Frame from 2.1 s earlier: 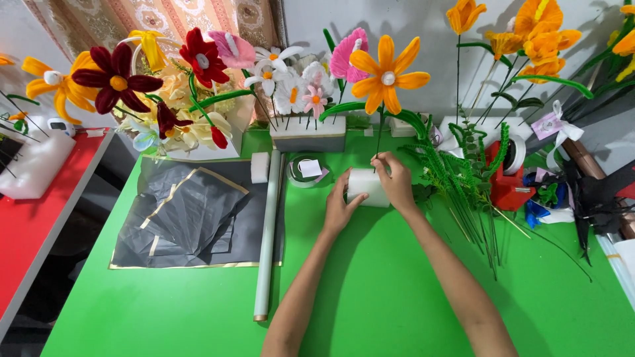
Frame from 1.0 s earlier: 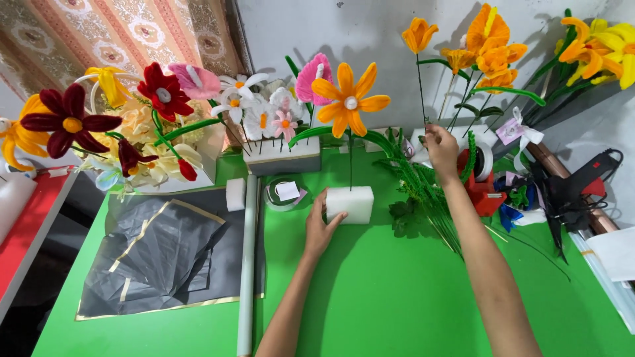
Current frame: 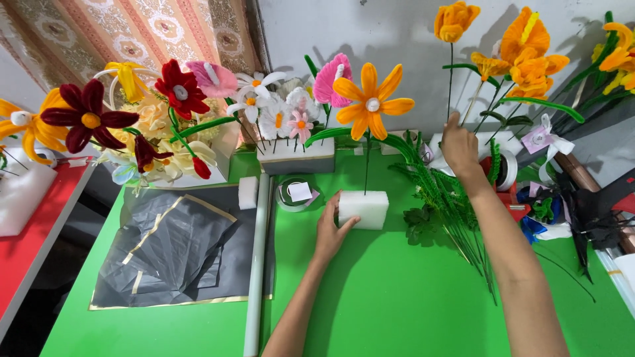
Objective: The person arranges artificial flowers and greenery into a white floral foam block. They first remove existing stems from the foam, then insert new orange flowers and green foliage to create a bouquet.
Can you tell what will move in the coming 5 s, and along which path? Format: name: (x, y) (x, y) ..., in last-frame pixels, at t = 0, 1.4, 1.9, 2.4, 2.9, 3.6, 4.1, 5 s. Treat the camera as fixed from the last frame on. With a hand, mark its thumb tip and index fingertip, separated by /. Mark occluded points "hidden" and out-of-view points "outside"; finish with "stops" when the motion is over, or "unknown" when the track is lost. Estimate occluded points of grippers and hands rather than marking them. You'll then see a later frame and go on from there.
white foam block: (363, 209) (350, 202) (340, 203) stops
orange tulip on bare stem: (454, 24) (482, 113) (350, 82) (354, 72) (341, 77) (308, 89) stops
left hand: (361, 218)/(341, 191) (345, 215)/(325, 189) (350, 214)/(330, 191) (351, 215)/(333, 190) stops
right hand: (445, 125)/(454, 118) (369, 181)/(372, 184) (336, 178)/(343, 182) (337, 177)/(344, 179) (339, 180)/(346, 183) (334, 182)/(341, 178) (337, 185)/(342, 184) (336, 188)/(336, 174)

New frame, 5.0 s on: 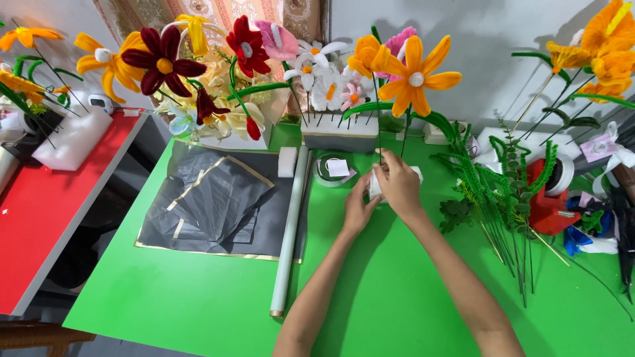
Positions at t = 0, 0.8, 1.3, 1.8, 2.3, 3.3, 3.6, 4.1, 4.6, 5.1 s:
white foam block: (378, 184) (379, 184) (378, 184) (378, 184) (381, 182) (396, 184) stops
orange tulip on bare stem: (369, 58) (357, 67) (367, 78) (376, 82) (378, 88) (371, 88) stops
orange anthurium with white spike: (568, 56) (568, 56) (568, 56) (568, 56) (568, 56) (568, 56) (568, 56) (565, 54) (561, 62) (546, 59)
right hand: (375, 166)/(378, 153) (374, 151)/(373, 153) (376, 159)/(376, 161) (380, 163)/(380, 167) (377, 164)/(377, 164) (529, 166)/(520, 158) (541, 153)/(537, 143) (514, 131)/(525, 118) (514, 131)/(528, 123) (514, 129)/(522, 126)

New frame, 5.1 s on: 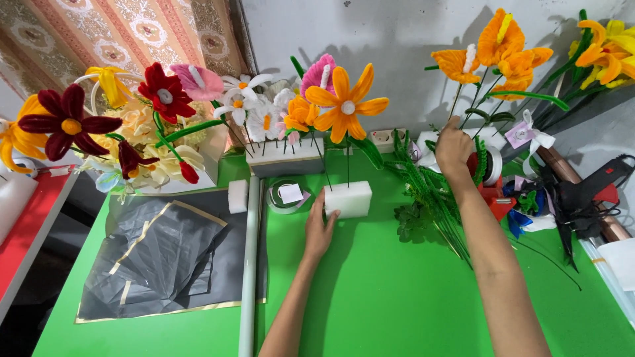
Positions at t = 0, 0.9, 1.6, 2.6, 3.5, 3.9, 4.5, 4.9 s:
orange tulip with long green leaf: (521, 65) (521, 65) (521, 65) (511, 72) (615, 29) (529, 116) (430, 119) (401, 93)
right hand: (447, 130)/(453, 127) (447, 129)/(455, 125) (463, 132)/(461, 133) (454, 135)/(457, 138) (472, 110)/(470, 115) (396, 168)/(393, 169) (361, 173)/(360, 177) (359, 169)/(360, 174)

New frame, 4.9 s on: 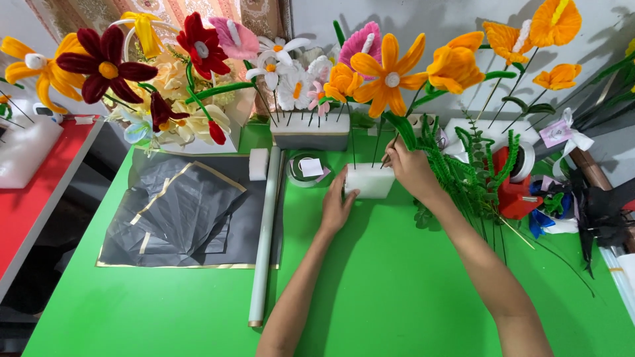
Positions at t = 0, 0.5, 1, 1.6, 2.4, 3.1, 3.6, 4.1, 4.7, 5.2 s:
orange tulip with long green leaf: (455, 65) (469, 63) (471, 74) (427, 93) (431, 95) (438, 97) (431, 92) (441, 87) (431, 85) (443, 96)
right hand: (387, 148)/(387, 153) (388, 149)/(393, 161) (387, 153)/(389, 161) (381, 162)/(387, 166) (378, 160)/(383, 164) (384, 157)/(383, 168) stops

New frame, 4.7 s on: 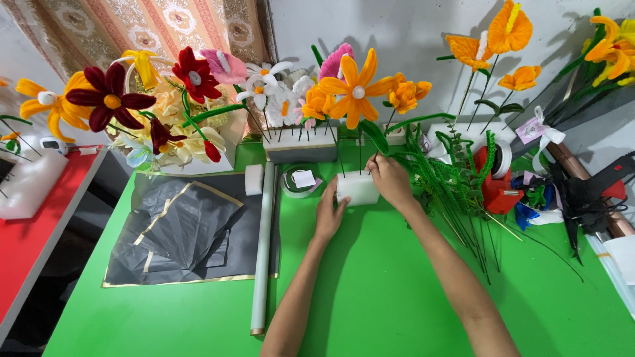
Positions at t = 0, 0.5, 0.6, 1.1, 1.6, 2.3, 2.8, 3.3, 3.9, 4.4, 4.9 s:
orange tulip with long green leaf: (406, 94) (418, 104) (416, 102) (416, 102) (420, 107) (420, 115) (405, 103) (403, 106) (402, 99) stops
right hand: (368, 163)/(369, 168) (370, 163)/(371, 169) (370, 162)/(370, 168) (411, 151)/(407, 149) (374, 166)/(376, 163) (375, 164)/(375, 168) (371, 164)/(371, 165) (371, 167)/(371, 169) (408, 143)/(410, 128) (461, 142)/(452, 135) (424, 124)/(412, 121)

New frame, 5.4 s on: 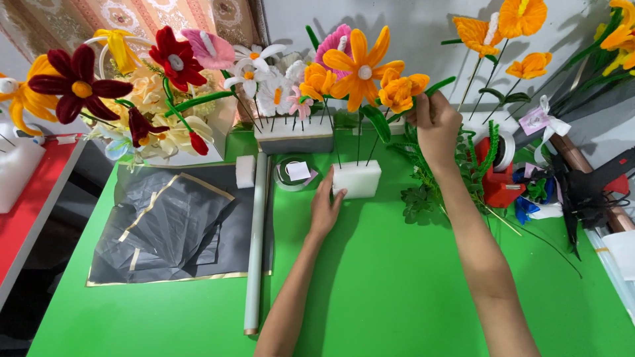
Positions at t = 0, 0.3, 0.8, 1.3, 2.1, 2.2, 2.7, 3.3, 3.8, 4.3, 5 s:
orange tulip with long green leaf: (400, 91) (400, 92) (397, 90) (394, 89) (401, 91) (401, 91) (393, 90) (390, 97) (392, 102) (394, 103) (402, 89)
right hand: (424, 94)/(413, 100) (429, 88)/(416, 97) (430, 92)/(417, 94) (426, 99)/(416, 98) (461, 109)/(479, 93) (451, 120)/(486, 88) (423, 103)/(424, 95) (416, 111)/(422, 89) (408, 114)/(436, 86) (404, 115)/(431, 85) (466, 116)/(491, 88)

